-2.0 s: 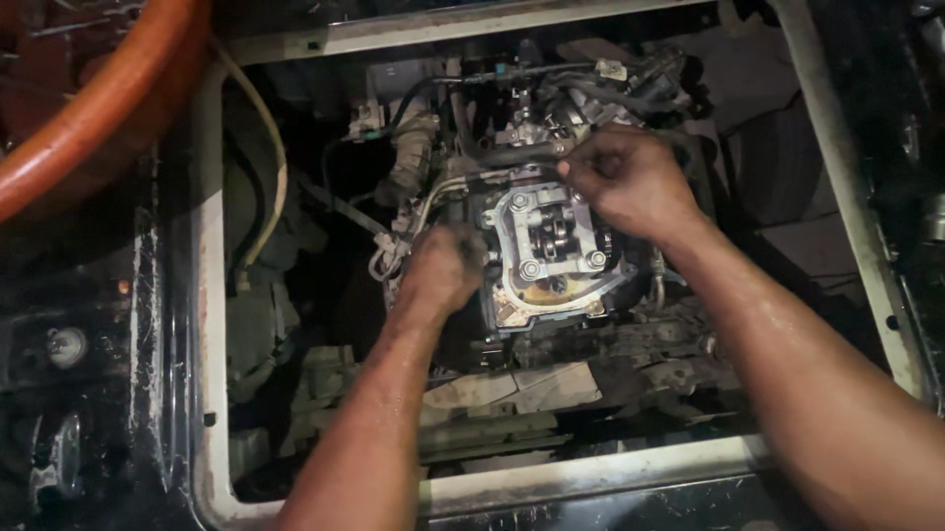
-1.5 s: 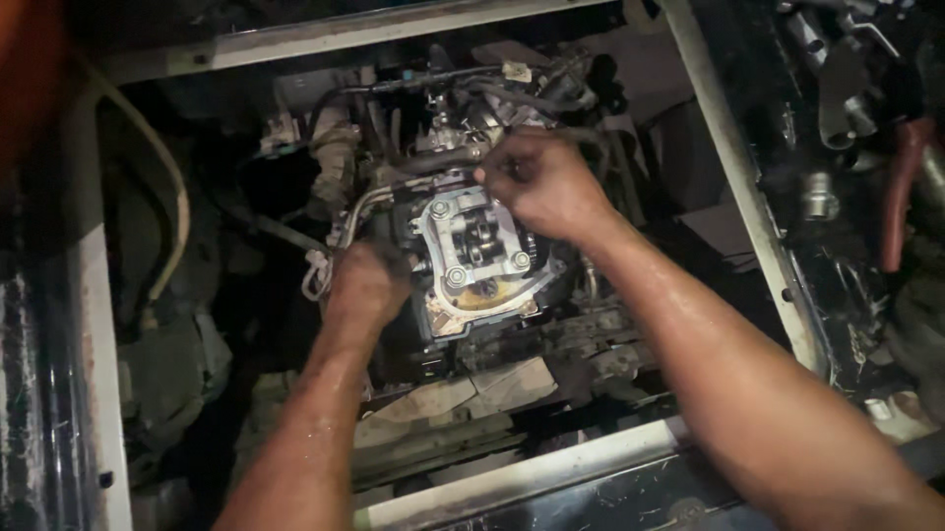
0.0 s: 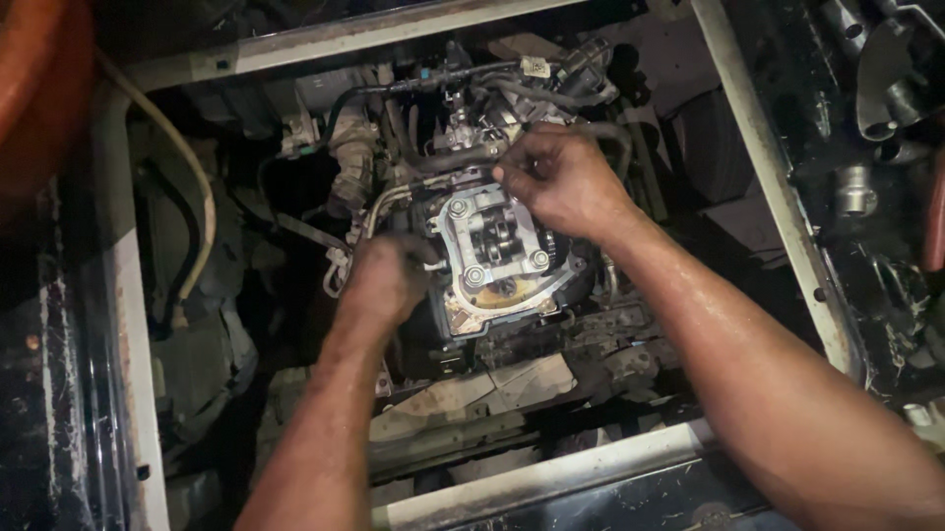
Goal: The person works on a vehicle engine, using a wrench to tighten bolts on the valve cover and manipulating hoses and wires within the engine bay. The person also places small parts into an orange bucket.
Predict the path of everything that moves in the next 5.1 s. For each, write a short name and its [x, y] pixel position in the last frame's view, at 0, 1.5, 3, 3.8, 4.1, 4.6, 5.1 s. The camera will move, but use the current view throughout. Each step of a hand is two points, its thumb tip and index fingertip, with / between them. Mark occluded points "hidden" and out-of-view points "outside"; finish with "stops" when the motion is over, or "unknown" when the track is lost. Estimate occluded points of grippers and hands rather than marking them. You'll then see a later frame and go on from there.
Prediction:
left hand: [432, 283]/[428, 261] [415, 278]/[404, 289] [432, 268]/[415, 251] [408, 273]/[418, 251] [417, 269]/[419, 258] [417, 273]/[418, 261] [416, 249]/[410, 251]

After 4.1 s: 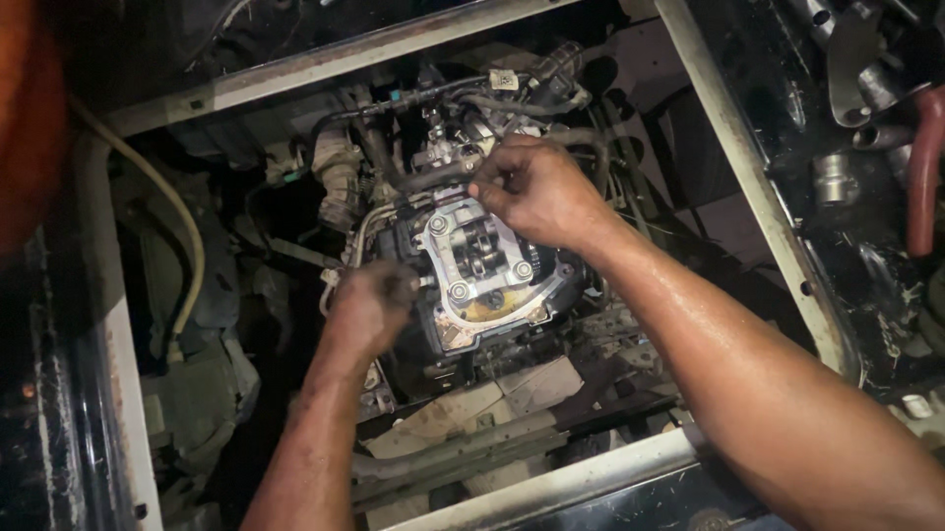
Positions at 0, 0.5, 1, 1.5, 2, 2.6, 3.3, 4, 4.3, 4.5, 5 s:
tubular metal spark plug wrench: [817, 15] [817, 15] [817, 15] [817, 15] [817, 15] [817, 15] [817, 15] hidden hidden hidden [561, 108]
left hand: [408, 288]/[410, 277] [409, 291]/[409, 279] [407, 268]/[401, 269] [405, 272]/[400, 294] [408, 276]/[404, 285] [398, 300]/[402, 280] [412, 294]/[402, 292] [402, 296]/[393, 286] [405, 280]/[383, 276] [403, 282]/[399, 282] [352, 220]/[415, 243]
right hand: [472, 191]/[480, 190] [470, 190]/[476, 185] [473, 192]/[481, 191] [470, 193]/[476, 190] [470, 196]/[478, 190] [467, 197]/[477, 193] [456, 198]/[460, 191] [782, 33]/[801, 2] [745, 47]/[759, 24] [681, 66]/[695, 43] [439, 232]/[441, 207]

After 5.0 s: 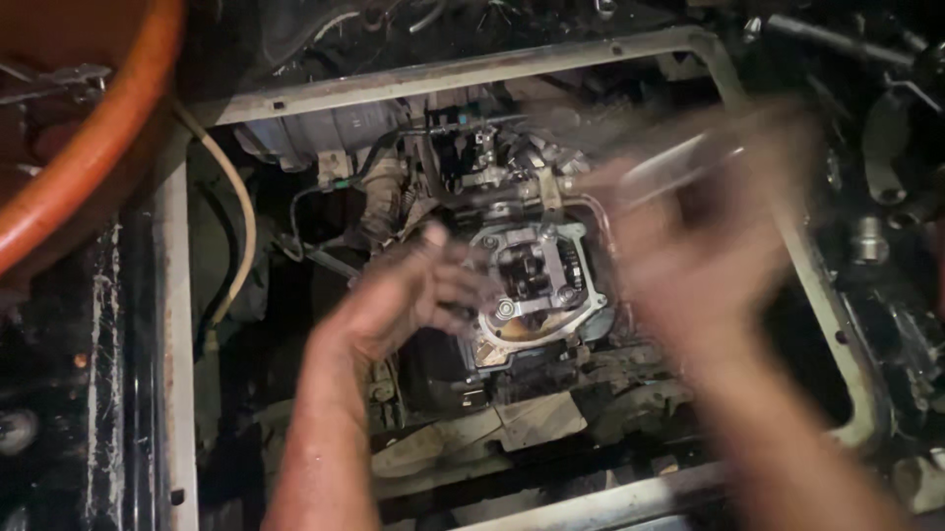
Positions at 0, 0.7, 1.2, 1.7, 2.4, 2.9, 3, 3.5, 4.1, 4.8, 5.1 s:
tubular metal spark plug wrench: [672, 165] [419, 285] [432, 294] [433, 291] [437, 291] [435, 293] [437, 290] [436, 293] [435, 289] [444, 282] [436, 290]
left hand: [432, 233]/[477, 262] [372, 304]/[391, 283] [414, 279]/[415, 279] [403, 289]/[400, 312] [409, 293]/[408, 302] [405, 276]/[402, 295] [404, 284]/[411, 290] [409, 263]/[399, 287] [411, 304]/[406, 290] [413, 311]/[422, 289] [397, 282]/[384, 300]
right hand: [515, 254]/[522, 232] [573, 208]/[577, 191] [545, 232]/[563, 194] [529, 231]/[568, 183] stops

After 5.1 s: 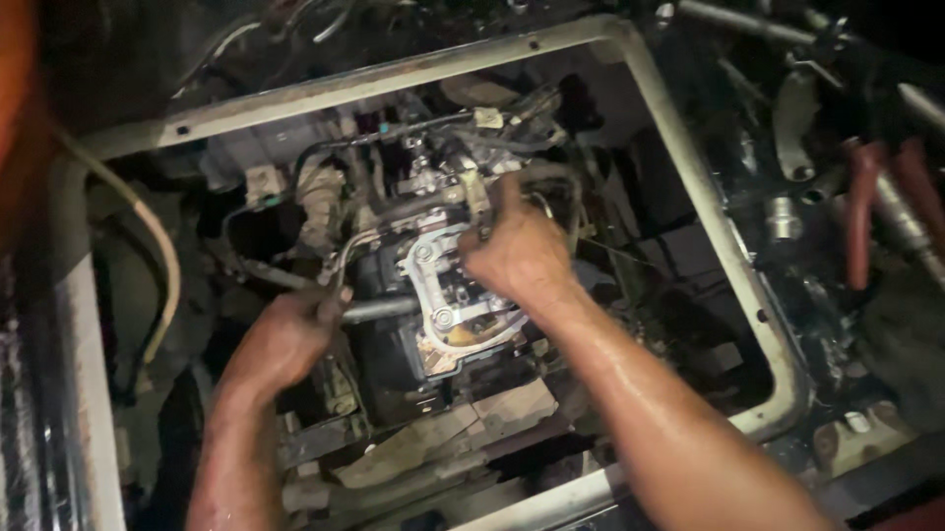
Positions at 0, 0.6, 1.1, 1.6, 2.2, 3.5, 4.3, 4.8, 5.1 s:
left hand: [343, 300]/[333, 318] [347, 322]/[340, 309] [340, 305]/[339, 318] [357, 301]/[344, 310] [347, 320]/[352, 305] [346, 291]/[331, 295] [363, 319]/[367, 288] [367, 332]/[372, 295] [354, 328]/[363, 307]

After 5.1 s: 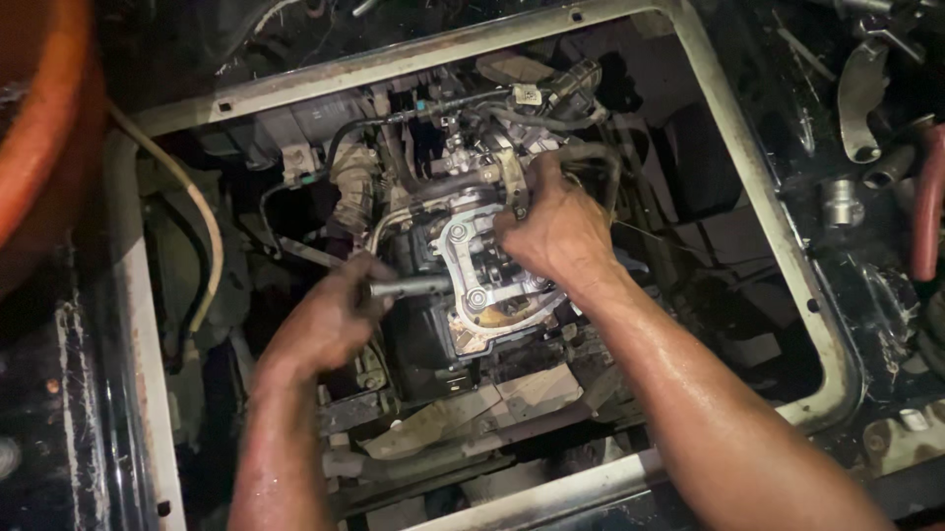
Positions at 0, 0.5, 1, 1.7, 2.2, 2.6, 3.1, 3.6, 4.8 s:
left hand: [382, 310]/[390, 290] [389, 306]/[391, 287] [387, 308]/[399, 282] [393, 315]/[415, 285] [371, 303]/[398, 270] [382, 283]/[381, 283] [392, 300]/[399, 286] [404, 304]/[399, 297] [400, 288]/[401, 272]
right hand: [510, 222]/[539, 169] [506, 214]/[541, 160] [509, 220]/[536, 168] [513, 222]/[540, 169] [502, 224]/[534, 168] [499, 220]/[534, 165] [490, 225]/[531, 163] stops

